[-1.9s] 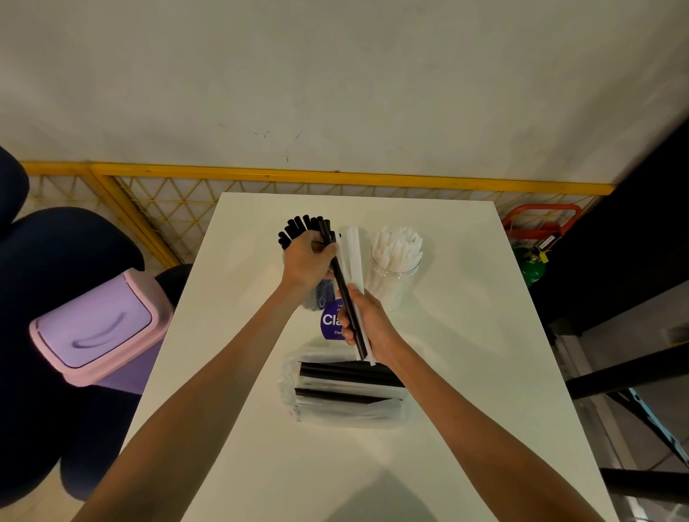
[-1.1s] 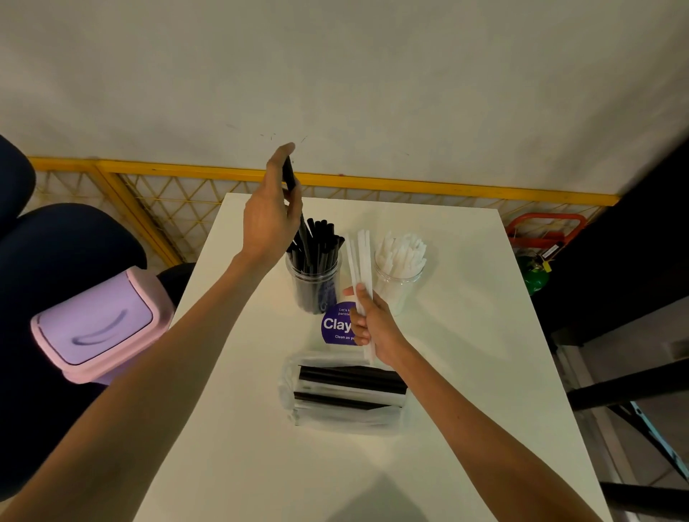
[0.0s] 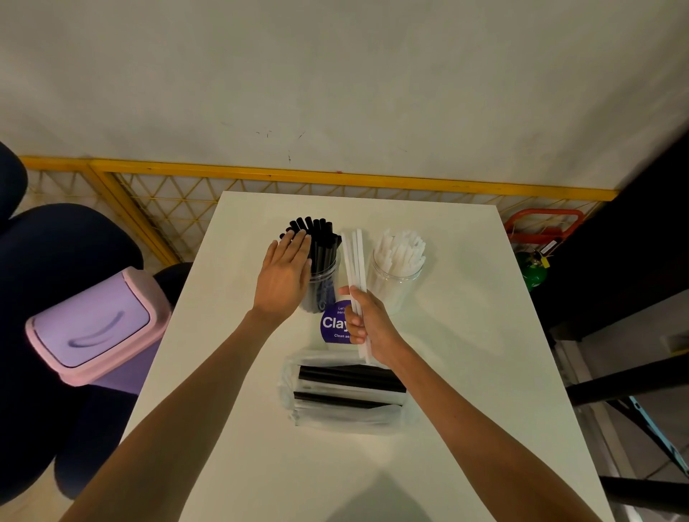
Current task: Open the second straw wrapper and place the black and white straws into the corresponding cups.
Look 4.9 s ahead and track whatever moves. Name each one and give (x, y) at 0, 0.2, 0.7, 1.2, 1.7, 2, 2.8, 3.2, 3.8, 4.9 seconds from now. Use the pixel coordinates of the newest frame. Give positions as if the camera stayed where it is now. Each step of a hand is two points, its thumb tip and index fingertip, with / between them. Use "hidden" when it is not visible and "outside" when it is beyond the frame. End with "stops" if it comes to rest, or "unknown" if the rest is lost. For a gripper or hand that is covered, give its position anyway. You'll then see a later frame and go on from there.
bunch of white wrapped straws: (360, 293) (363, 293) (385, 295) (408, 302) (453, 306) (457, 301) (442, 292) (441, 292) (418, 285) (412, 242)
few white wrapped straws: hidden hidden hidden (399, 291) (397, 235) (389, 218) hidden hidden hidden hidden
left hand: (308, 257)/(305, 241) (310, 248)/(306, 232) (365, 250)/(360, 248) (395, 260)/(395, 260) (385, 202)/(371, 193) (381, 188)/(367, 182) (410, 263)/(411, 252) (420, 270)/(409, 246) (412, 239)/(414, 234) (410, 218)/(414, 193)
right hand: (350, 289)/(337, 294) (351, 286)/(338, 293) (377, 287)/(359, 290) (410, 298)/(385, 304) (444, 294)/(423, 295) (451, 289)/(427, 293) (441, 287)/(427, 294) (440, 285)/(422, 287) (420, 279)/(397, 276) (433, 282)/(403, 294)

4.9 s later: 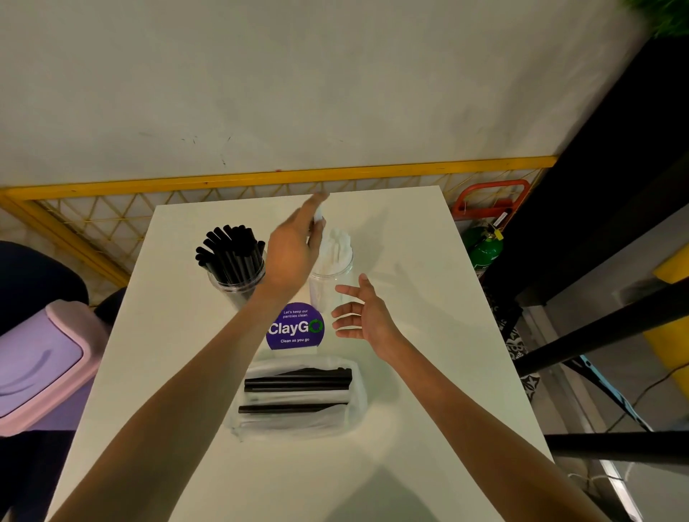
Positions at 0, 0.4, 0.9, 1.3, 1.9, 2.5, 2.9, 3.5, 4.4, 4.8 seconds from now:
bunch of black and white straws: (294, 401) (294, 401) (294, 401) (294, 401) (292, 407) (299, 395) (301, 389) (285, 357) (327, 279) (350, 279)
left hand: (319, 215)/(320, 189) (318, 269)/(324, 256) (299, 272)/(301, 245) (234, 352)/(236, 339) (223, 403)/(213, 389) (221, 402)/(217, 391) (220, 395)/(217, 387) (182, 370)/(197, 354) (312, 320)/(326, 311) (326, 328)/(344, 314)
right hand: (358, 276)/(333, 292) (358, 273)/(331, 289) (316, 294)/(300, 311) (280, 390)/(281, 387) (280, 418)/(276, 385) (277, 409)/(278, 381) (275, 405)/(280, 385) (266, 368)/(266, 351) (301, 296)/(297, 301) (325, 290)/(323, 290)

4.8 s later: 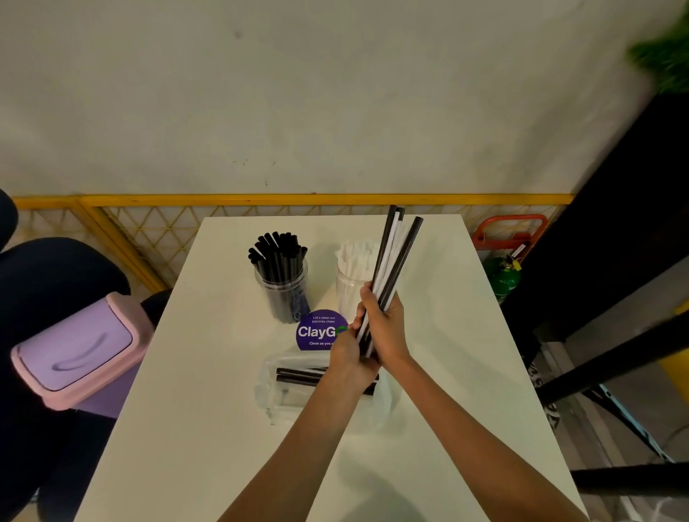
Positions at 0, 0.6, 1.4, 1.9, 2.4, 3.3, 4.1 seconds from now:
bunch of black and white straws: (383, 282) (359, 301) (339, 294) (330, 291) (331, 291) (361, 297) (406, 294)
black straw: hidden (346, 291) (251, 224) (271, 253) hidden hidden hidden
few white wrapped straws: hidden hidden hidden hidden hidden (352, 287) (337, 238)
left hand: (360, 324)/(377, 312) (335, 267)/(339, 269) (243, 199)/(209, 163) (266, 234)/(256, 206) (274, 264)/(274, 254) (350, 260)/(347, 268) (323, 210)/(316, 206)
right hand: (362, 288)/(360, 288) (341, 308)/(339, 319) (323, 303)/(318, 306) (314, 297)/(308, 305) (318, 291)/(307, 301) (348, 295)/(339, 304) (392, 292)/(383, 298)

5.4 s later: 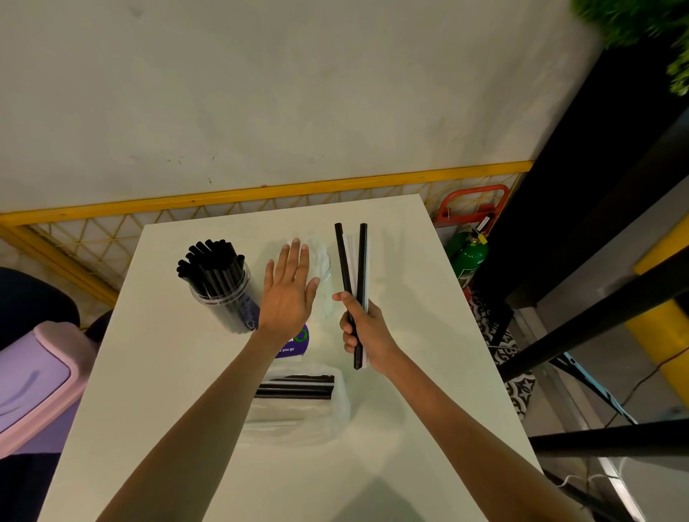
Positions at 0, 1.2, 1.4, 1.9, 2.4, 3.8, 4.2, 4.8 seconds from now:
bunch of black and white straws: (355, 295) (269, 329) (261, 328) (238, 311) (237, 304) (294, 317) (314, 311) (329, 304)
black straw: (348, 292) (218, 285) (166, 249) (177, 258) hidden hidden hidden hidden
few white wrapped straws: hidden hidden hidden hidden hidden hidden (298, 294) (269, 240)
left hand: (318, 276)/(303, 245) (196, 248)/(161, 205) (147, 218)/(99, 167) (175, 235)/(152, 187) (196, 272)/(206, 257) (285, 284)/(289, 290) (299, 275)/(297, 275) (255, 212)/(254, 212)
right hand: (340, 294)/(331, 303) (250, 328)/(241, 340) (241, 330)/(236, 338) (223, 306)/(217, 325) (241, 293)/(216, 316) (272, 313)/(264, 335) (293, 310)/(281, 320) (313, 303)/(300, 307)

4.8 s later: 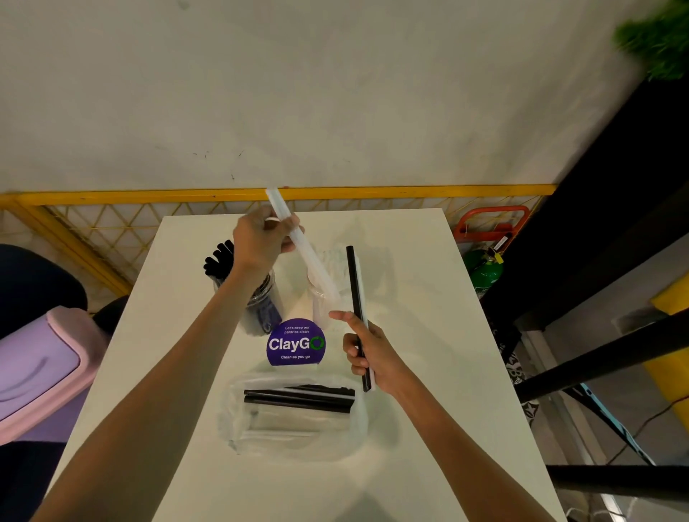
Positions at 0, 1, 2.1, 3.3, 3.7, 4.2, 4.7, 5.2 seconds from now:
bunch of black and white straws: (358, 316) (358, 315) (340, 312) (270, 323) (270, 321) (267, 320) (279, 317) (310, 290)
black straw: (358, 316) (358, 315) (340, 312) (186, 239) hidden hidden hidden hidden
left hand: (293, 216)/(290, 215) (329, 264)/(334, 242) (306, 269)/(305, 247) (181, 214)/(139, 166) (224, 265)/(225, 242) (235, 288)/(238, 265) (248, 266)/(244, 242) (300, 250)/(295, 232)
right hand: (343, 314)/(327, 317) (362, 301)/(330, 322) (338, 300)/(315, 321) (265, 316)/(249, 328) (269, 313)/(252, 326) (266, 311)/(248, 325) (277, 308)/(259, 321) (318, 313)/(307, 332)

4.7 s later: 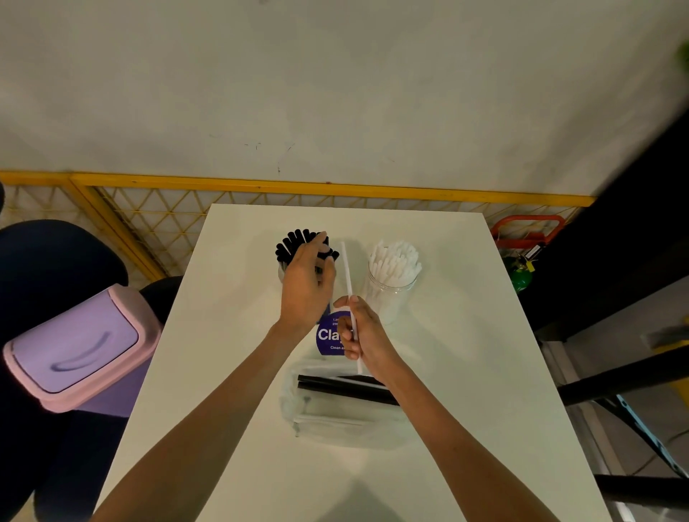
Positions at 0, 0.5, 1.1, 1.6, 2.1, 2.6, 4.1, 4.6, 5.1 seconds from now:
bunch of black and white straws: (351, 307) (382, 282) (406, 217) hidden hidden hidden hidden hidden hidden
left hand: (325, 256)/(322, 233) (375, 243)/(369, 226) (409, 196)/(398, 155) (402, 266)/(404, 255) (402, 286)/(393, 267) (357, 307)/(358, 289) (290, 401)/(280, 400) (287, 406)/(283, 403) (281, 411)/(277, 410)
right hand: (349, 298)/(332, 309) (389, 305)/(380, 323) (417, 302)/(399, 310) (426, 298)/(408, 304) (424, 295)/(405, 301) (378, 322)/(371, 324) (329, 413)/(328, 366) (319, 404)/(328, 381) (308, 418)/(312, 384)

